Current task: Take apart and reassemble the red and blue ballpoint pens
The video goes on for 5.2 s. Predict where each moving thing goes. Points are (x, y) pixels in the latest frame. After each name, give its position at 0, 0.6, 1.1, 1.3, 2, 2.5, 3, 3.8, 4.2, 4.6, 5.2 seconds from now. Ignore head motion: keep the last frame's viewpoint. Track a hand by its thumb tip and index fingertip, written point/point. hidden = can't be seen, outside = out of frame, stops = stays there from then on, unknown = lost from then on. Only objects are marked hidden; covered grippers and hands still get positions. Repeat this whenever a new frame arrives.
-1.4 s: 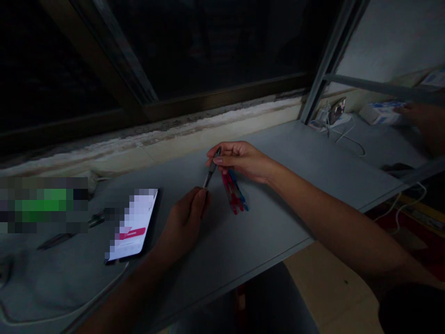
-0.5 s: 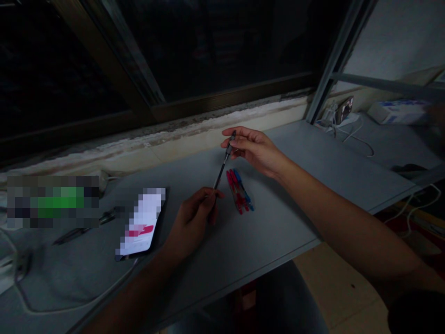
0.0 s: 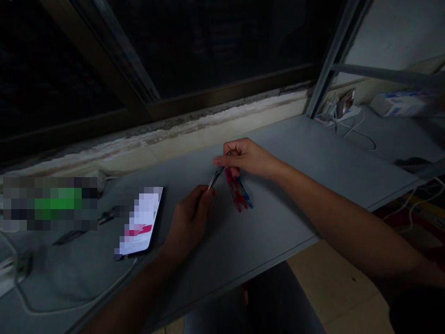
black ballpoint pen: (213, 181) (214, 181) (215, 182) (217, 183) (217, 188) (230, 192) stops
left hand: (212, 190)/(217, 198) (211, 188)/(215, 196) (215, 190)/(220, 200) (217, 190)/(220, 199) (218, 195)/(220, 197) (238, 224)/(244, 205) (238, 226)/(241, 214) (235, 222)/(243, 209) (234, 219)/(241, 207) (234, 221)/(241, 210) (235, 222)/(240, 212)
right hand: (210, 162)/(226, 163) (213, 157)/(230, 164) (214, 161)/(225, 159) (213, 159)/(225, 159) (218, 165)/(238, 172) (214, 169)/(235, 176) (214, 179)/(234, 180) (214, 175)/(234, 178) (216, 173)/(234, 178) (214, 176)/(233, 179) (213, 178)/(232, 179)

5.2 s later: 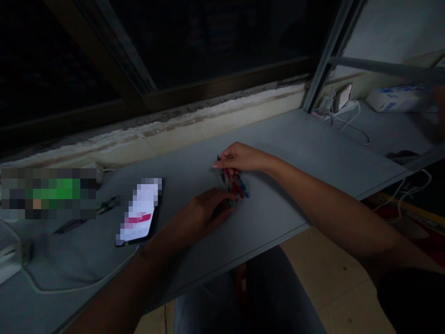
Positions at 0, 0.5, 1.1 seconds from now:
black ballpoint pen: (225, 182) (224, 182) (214, 184)
blue ballpoint pen: (241, 184) (241, 184) (226, 186)
red ballpoint pen: (236, 184) (236, 184) (222, 185)
red ballpoint pen: (231, 185) (231, 185) (219, 185)
left hand: (231, 211)/(236, 202) (231, 210)/(233, 202) (229, 204)/(227, 196)
right hand: (210, 170)/(228, 171) (215, 165)/(231, 169) (222, 178)/(217, 174)

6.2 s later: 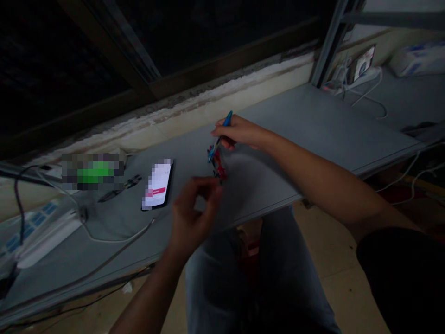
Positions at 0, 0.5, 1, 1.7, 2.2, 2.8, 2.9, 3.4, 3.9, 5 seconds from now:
blue ballpoint pen: (219, 138) (216, 143) (211, 147) (209, 150) (213, 140) (205, 149) (207, 151) (207, 149) (212, 151) (222, 163)
left hand: (220, 189)/(217, 183) (214, 160)/(212, 162) (208, 160)/(213, 182) (209, 159)/(214, 169) (209, 159)/(213, 162) (207, 159)/(211, 164) (208, 159)/(211, 164) (208, 159)/(211, 164) (220, 173)/(219, 153) (231, 188)/(231, 186)
right hand: (210, 134)/(221, 139) (202, 129)/(222, 149) (207, 152)/(218, 148) (212, 137)/(220, 135) (220, 124)/(219, 113) (209, 137)/(217, 135) (208, 133)/(227, 141) (212, 140)/(220, 138) (209, 128)/(227, 137) (209, 153)/(227, 157)

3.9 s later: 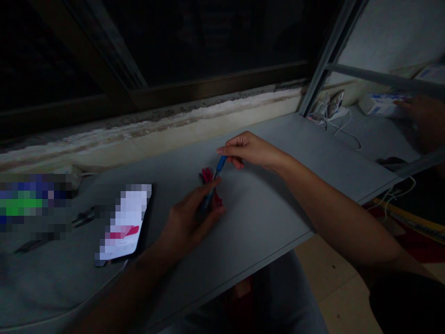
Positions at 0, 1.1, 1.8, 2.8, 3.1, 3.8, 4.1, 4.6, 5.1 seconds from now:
blue ballpoint pen: (214, 182) (224, 196) (229, 183) (221, 198) (218, 190) (238, 187) stops
red ballpoint pen: (215, 188) (215, 188) (215, 188) (215, 188) (215, 188) (215, 188) (222, 189) (226, 188) (214, 175)
left hand: (221, 207)/(220, 182) (235, 226)/(235, 224) (231, 222)/(240, 219) (235, 224)/(242, 216) (232, 220)/(240, 216) (217, 200)/(218, 195) (218, 202)/(219, 200) (222, 205)/(223, 208) (226, 207)/(212, 184)
right hand: (210, 153)/(229, 163) (209, 183)/(228, 186) (200, 177)/(221, 185) (202, 176)/(221, 185) (204, 175)/(221, 184) (224, 166)/(232, 167) (218, 189)/(219, 193) (225, 188)/(221, 187) (207, 186)/(212, 172)

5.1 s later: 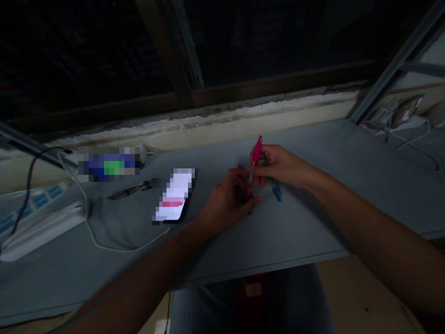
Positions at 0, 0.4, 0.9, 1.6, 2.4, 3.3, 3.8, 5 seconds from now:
red ballpoint pen: (253, 167) (255, 167) (255, 173) (251, 170) (262, 165) (257, 167) (252, 173) (249, 171)
left hand: (258, 199)/(247, 176) (248, 184)/(247, 180) (247, 185)/(249, 190) (245, 181)/(246, 188) (251, 188)/(256, 186) (250, 185)/(254, 184) (249, 183)/(251, 183) (244, 181)/(246, 177)
right hand: (246, 176)/(250, 165) (247, 144)/(265, 169) (248, 157)/(275, 167) (251, 155)/(263, 156) (273, 148)/(267, 129) (264, 147)/(259, 136) (251, 152)/(270, 156) (252, 150)/(271, 163)

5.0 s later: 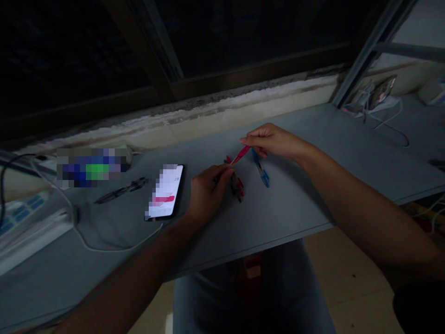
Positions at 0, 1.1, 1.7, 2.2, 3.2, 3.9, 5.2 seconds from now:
red ballpoint pen: (234, 161) (248, 170) (249, 169) (260, 166) (260, 178) stops
red ballpoint pen: (236, 179) (236, 179) (236, 179) (236, 179) (233, 169) (240, 156) (244, 155)
left hand: (231, 171)/(233, 168) (256, 207)/(250, 192) (257, 204)/(250, 192) (249, 186)/(239, 179) (235, 180)/(229, 186) (234, 171)/(233, 173) (229, 164)/(236, 181)
right hand: (235, 140)/(256, 152) (230, 156)/(244, 162) (231, 158)/(244, 164) (244, 150)/(258, 156) (232, 162)/(252, 166) (234, 144)/(256, 153) (241, 138)/(242, 136)

